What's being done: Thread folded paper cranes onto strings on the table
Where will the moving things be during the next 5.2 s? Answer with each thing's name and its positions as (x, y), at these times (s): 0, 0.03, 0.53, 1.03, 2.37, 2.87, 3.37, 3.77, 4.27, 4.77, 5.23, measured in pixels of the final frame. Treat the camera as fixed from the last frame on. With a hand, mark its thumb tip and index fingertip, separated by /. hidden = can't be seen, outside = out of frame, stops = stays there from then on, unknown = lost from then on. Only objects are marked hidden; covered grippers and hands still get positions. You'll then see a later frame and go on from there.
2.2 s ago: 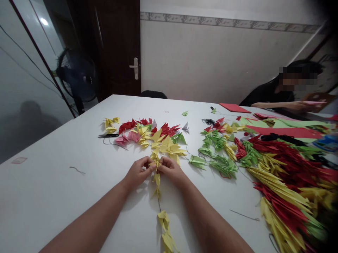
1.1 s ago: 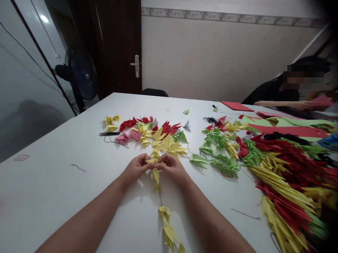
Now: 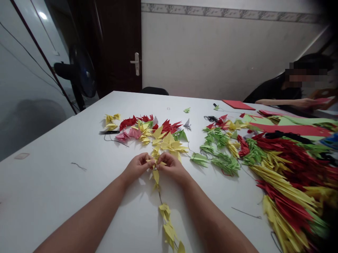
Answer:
right hand: (155, 168)/(159, 164) (155, 167)/(159, 164) (154, 167)/(158, 164) (154, 167)/(158, 165) (156, 163)/(159, 157) (157, 165)/(159, 156) (157, 163)/(157, 157) (157, 158)/(160, 155) (163, 173)/(159, 170) (161, 174)/(160, 175) (161, 173)/(161, 174)

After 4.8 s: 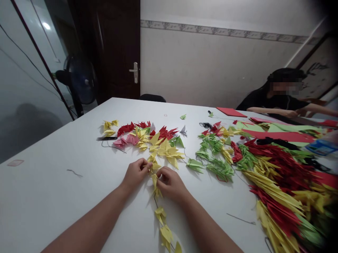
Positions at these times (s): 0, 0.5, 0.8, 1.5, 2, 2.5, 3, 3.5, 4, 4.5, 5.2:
left hand: (153, 163)/(149, 169) (152, 162)/(148, 168) (152, 161)/(147, 168) (152, 162)/(147, 168) (153, 166)/(151, 168) (157, 173)/(152, 171) (160, 178)/(157, 176) (156, 170)/(152, 175) (157, 172)/(153, 175) stops
right hand: (158, 180)/(157, 181) (158, 179)/(158, 181) (157, 179)/(159, 181) (160, 178)/(161, 180) (160, 177)/(164, 180) (160, 178)/(165, 180) (158, 175)/(163, 177) (158, 177)/(161, 175) (159, 173)/(163, 172) (157, 175)/(162, 173) (158, 173)/(161, 169)

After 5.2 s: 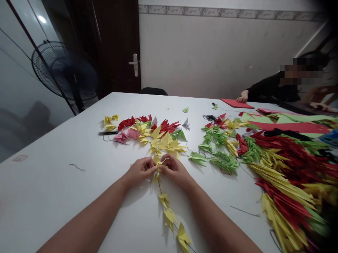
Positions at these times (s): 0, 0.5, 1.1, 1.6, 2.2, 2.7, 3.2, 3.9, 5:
right hand: (158, 166)/(161, 162) (159, 179)/(161, 176) (166, 174)/(167, 175) (163, 172)/(167, 173) (160, 170)/(162, 168) (158, 171)/(162, 170) (159, 172)/(163, 170) (159, 172)/(164, 170) (161, 172)/(163, 167)

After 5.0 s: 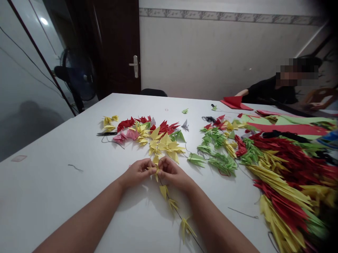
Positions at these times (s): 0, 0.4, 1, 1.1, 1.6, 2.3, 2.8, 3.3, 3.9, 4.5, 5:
left hand: (157, 170)/(148, 172) (157, 169)/(148, 171) (156, 170)/(146, 170) (157, 170)/(146, 170) (158, 173)/(147, 170) (158, 169)/(149, 169) (157, 166)/(154, 169) (155, 165)/(151, 169) (161, 174)/(158, 178) (158, 172)/(152, 171) (159, 175)/(151, 172)
right hand: (158, 173)/(161, 168) (158, 169)/(161, 166) (157, 173)/(160, 168) (157, 172)/(161, 167) (158, 171)/(160, 163) (170, 173)/(168, 174) (170, 181)/(165, 184) (164, 173)/(166, 175) (162, 173)/(165, 175) (160, 173)/(162, 172) (159, 175)/(162, 173)

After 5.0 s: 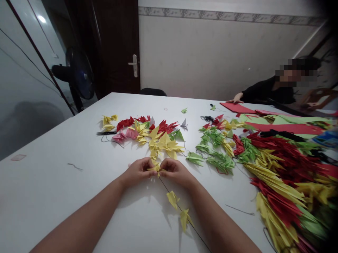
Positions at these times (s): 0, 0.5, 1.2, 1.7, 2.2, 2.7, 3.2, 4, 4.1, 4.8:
string of yellow paper cranes: (156, 169) (157, 169) (158, 168) (158, 168) (158, 169) (157, 169) (157, 170) (158, 168) (159, 168) (165, 173)
left hand: (158, 173)/(150, 171) (158, 172)/(151, 171) (159, 171)/(152, 172) (158, 169)/(151, 171) (159, 174)/(152, 170) (159, 174)/(152, 170) (159, 173)/(151, 171) (158, 169)/(151, 171) (158, 169)/(151, 171) (158, 170)/(160, 171)
right hand: (158, 174)/(161, 171) (159, 174)/(162, 171) (158, 170)/(163, 168) (160, 168)/(163, 166) (161, 170)/(162, 161) (160, 174)/(159, 161) (159, 175)/(161, 163) (160, 170)/(159, 161) (160, 171)/(159, 162) (181, 196)/(175, 186)

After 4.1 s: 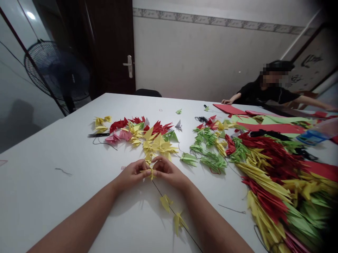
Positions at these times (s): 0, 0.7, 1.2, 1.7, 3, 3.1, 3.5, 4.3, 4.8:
string of yellow paper cranes: (152, 171) (158, 176) (163, 195) (160, 188) (161, 192) (161, 192) (159, 192) (160, 192) (160, 189)
left hand: (151, 172)/(144, 174) (152, 172)/(153, 174) (167, 204)/(161, 199) (160, 188)/(155, 191) (163, 196)/(150, 193) (163, 194)/(151, 194) (163, 194)/(152, 195) (162, 196)/(150, 193) (159, 191)/(149, 192)
right hand: (153, 174)/(152, 165) (175, 198)/(169, 189) (168, 197)/(166, 197) (162, 192)/(166, 186) (161, 198)/(166, 192) (160, 198)/(165, 191) (163, 196)/(166, 189) (164, 198)/(162, 183) (171, 204)/(170, 199)

